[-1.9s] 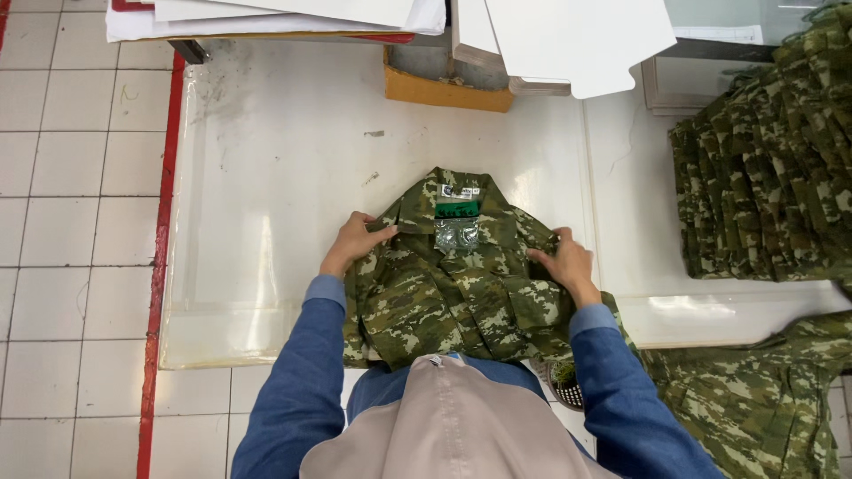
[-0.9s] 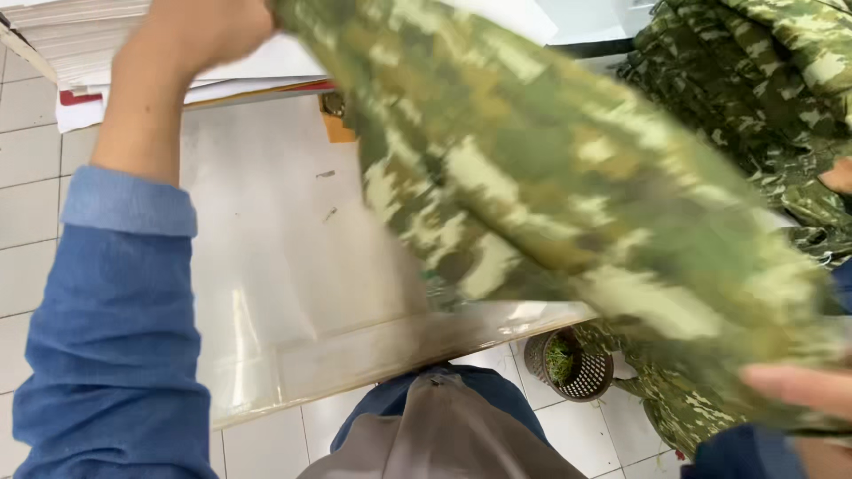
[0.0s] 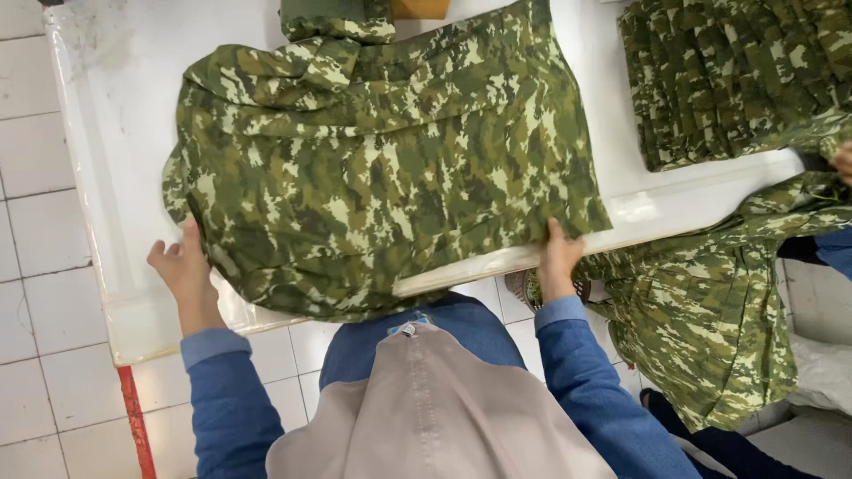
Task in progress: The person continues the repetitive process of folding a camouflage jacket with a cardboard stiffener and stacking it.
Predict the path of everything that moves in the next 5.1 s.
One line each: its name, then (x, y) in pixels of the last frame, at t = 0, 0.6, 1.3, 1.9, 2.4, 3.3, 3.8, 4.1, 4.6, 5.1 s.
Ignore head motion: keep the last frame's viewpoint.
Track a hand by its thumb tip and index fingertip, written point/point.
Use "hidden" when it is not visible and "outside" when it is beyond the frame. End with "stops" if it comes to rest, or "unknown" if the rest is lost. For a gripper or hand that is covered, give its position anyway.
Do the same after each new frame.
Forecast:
green camouflage jacket: (386, 166) (405, 179) (405, 133) (387, 102) (374, 129) (299, 147) (299, 147) (299, 147) (332, 128) (379, 168)
white cardboard stiffener: outside outside outside outside outside outside (475, 156) (473, 197) (395, 202) (346, 184)
left hand: (201, 231)/(161, 256) (233, 289)/(220, 289) (305, 102)/(246, 76) (370, 93)/(343, 64) (213, 128)/(179, 109) (328, 209)/(289, 181) (328, 215)/(368, 208) (389, 233)/(391, 240) (226, 227)/(178, 217) (197, 237)/(179, 223)
right hand: (551, 222)/(569, 236) (621, 246)/(638, 247) (503, 87)/(516, 61) (477, 96)/(490, 67) (508, 88)/(527, 60) outside (391, 223)/(384, 219) (515, 187)/(532, 166) (456, 216)/(466, 197) (399, 201)/(410, 170)

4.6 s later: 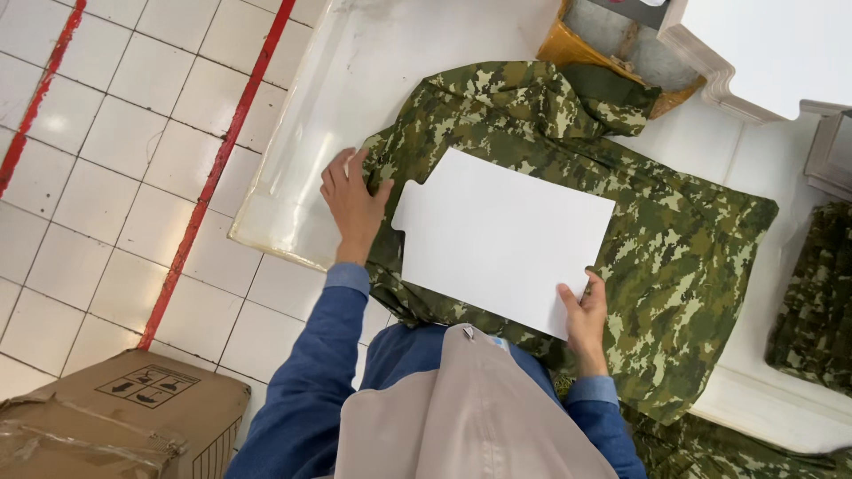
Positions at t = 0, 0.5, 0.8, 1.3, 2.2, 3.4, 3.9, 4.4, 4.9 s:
green camouflage jacket: (586, 186) (587, 234) (577, 235) (572, 226) (580, 216) (577, 224) (606, 219) (626, 227) (614, 225)
white cardboard stiffener: (503, 239) (477, 203) (465, 204) (458, 198) (450, 141) stops
left hand: (390, 188)/(366, 161) (362, 182)/(355, 162) (389, 203)/(371, 173) (379, 236)/(350, 240) (444, 311)/(423, 327) (460, 216)/(455, 153) (411, 193)/(397, 194) stops
right hand: (567, 291)/(584, 280) (543, 254)/(567, 234) (524, 257)/(563, 235) (508, 272)/(513, 249) (492, 273)/(504, 248) (524, 258)/(521, 259) (605, 355)/(629, 341) (724, 338)/(758, 336) (621, 277)/(613, 292)

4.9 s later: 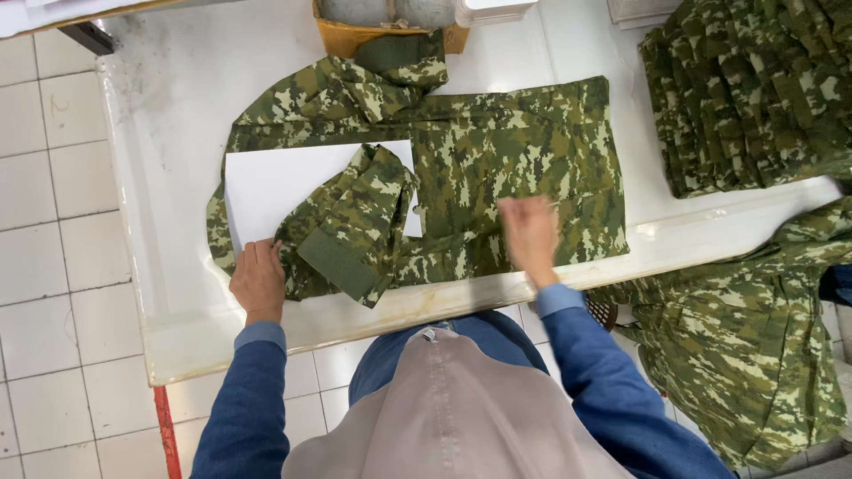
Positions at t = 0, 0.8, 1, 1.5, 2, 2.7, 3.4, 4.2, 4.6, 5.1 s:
green camouflage jacket: (433, 186) (415, 191) (415, 194) (403, 185) (417, 218) (422, 220) (413, 211) (421, 215) (420, 225) (418, 221)
left hand: (281, 245)/(269, 253) (282, 257)/(300, 230) (283, 248)/(299, 222) (286, 260)/(306, 205) (293, 277)/(277, 239) (335, 229)/(299, 185) (342, 234)/(310, 183) (343, 244)/(308, 182) (337, 258)/(310, 186) (337, 260)/(310, 188)
right hand: (497, 212)/(505, 226) (567, 176)/(560, 150) (576, 198)/(580, 183) (382, 67)/(390, 83) (404, 287)/(398, 271) (435, 268)/(412, 248) (401, 179)/(384, 155) (595, 217)/(619, 212) (527, 187)/(539, 159) (517, 241)/(520, 225)

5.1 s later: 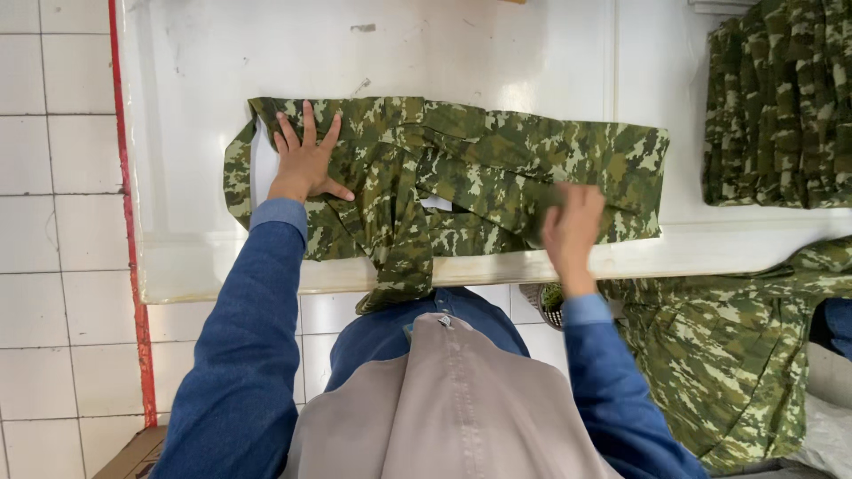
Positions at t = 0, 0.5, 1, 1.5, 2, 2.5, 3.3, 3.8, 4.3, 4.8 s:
green camouflage jacket: (446, 180) (455, 180) (462, 185) (463, 170) (459, 190) (478, 197) (467, 183) (462, 179) (436, 180) (439, 171)
white cardboard stiffener: (262, 162) (262, 162) (262, 162) (262, 162) (262, 162) (318, 144) (307, 143) (300, 147) (315, 129) (319, 126)
left hand: (355, 205)/(337, 122) (353, 205)/(340, 121) (347, 205)/(340, 122) (360, 212)/(338, 118) (348, 224)/(340, 124) (366, 192)/(347, 172) (353, 178)/(354, 182) (339, 156)/(344, 187) (363, 167)/(353, 178) (368, 175)/(356, 174)
right hand: (542, 219)/(549, 203) (545, 281)/(545, 280) (572, 213)/(622, 166) (602, 322)/(593, 321) (547, 145)/(571, 119) (503, 143)/(521, 108) (375, 213)/(394, 194) (364, 215)/(389, 219) (369, 44)/(362, 53) outside

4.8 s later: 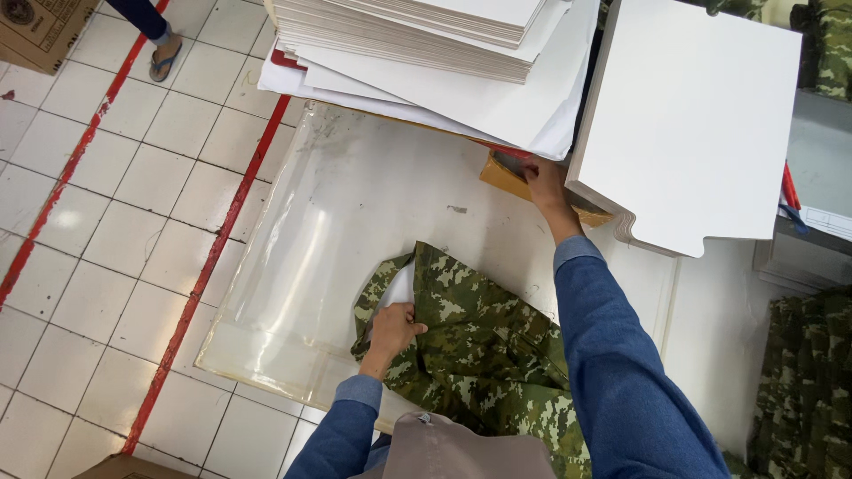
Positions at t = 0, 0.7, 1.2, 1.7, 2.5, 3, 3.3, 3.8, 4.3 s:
green camouflage jacket: (486, 353) (507, 373) (486, 368) (479, 377) (481, 354) (405, 298) (416, 292) (428, 294) (458, 325)
white cardboard stiffener: (399, 287) (382, 306) (379, 305) (385, 302) (353, 273) hidden hidden hidden hidden
small clear plastic clip: hidden (411, 327) (400, 330) (400, 330) (378, 286) hidden hidden hidden hidden
left hand: (424, 334)/(414, 328) (410, 338)/(400, 334) (407, 339)/(401, 333) (404, 341)/(404, 338) (476, 387)/(479, 338) (447, 358)/(443, 335) (438, 379)/(438, 368) (402, 393)/(407, 370) (397, 405)/(391, 386)
right hand: (524, 175)/(523, 168) (427, 332)/(418, 322) (411, 328)/(403, 325) (407, 320)/(411, 327) (628, 476)/outside (358, 250)/(394, 241) (394, 287)/(394, 254) (502, 357)/(517, 373) (515, 404)/(520, 432)

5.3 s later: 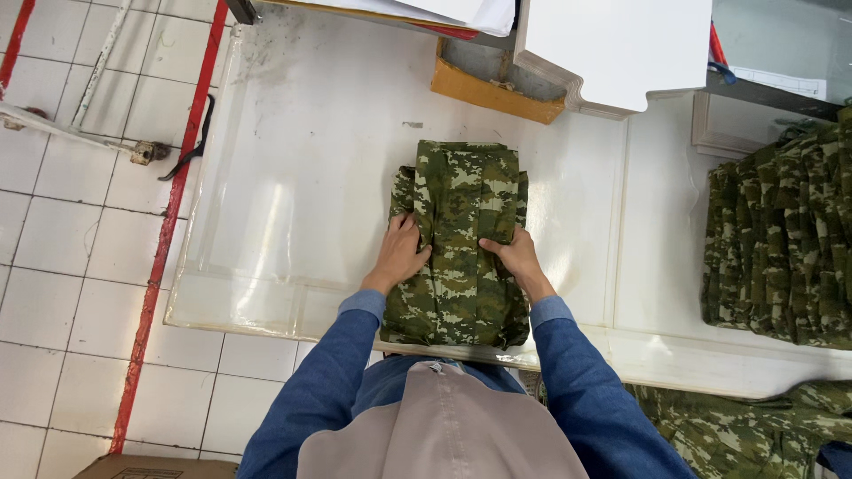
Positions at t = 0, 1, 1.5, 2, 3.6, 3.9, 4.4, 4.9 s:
green camouflage jacket: (459, 246) (466, 254) (467, 241) (469, 245) (519, 237) (520, 234) (539, 259) (543, 277)
white cardboard stiffener: hidden hidden hidden (471, 166) (475, 204) (474, 200) (484, 206) (482, 211)
small clear plastic clip: hidden hidden hidden hidden hidden hidden (539, 255) (464, 253)
left hand: (430, 249)/(425, 239) (436, 203)/(415, 200) (417, 170)/(414, 164) (433, 186)/(420, 191) (454, 259)/(438, 250) (448, 256)/(438, 263) (461, 260)/(444, 269) (448, 263)/(446, 278)
right hand: (478, 246)/(489, 234) (502, 195)/(510, 209) (512, 176)/(518, 167) (511, 197)/(526, 197) (569, 94)/(570, 76) (556, 110)/(565, 100) (543, 261)/(546, 258) (474, 259)/(474, 248)

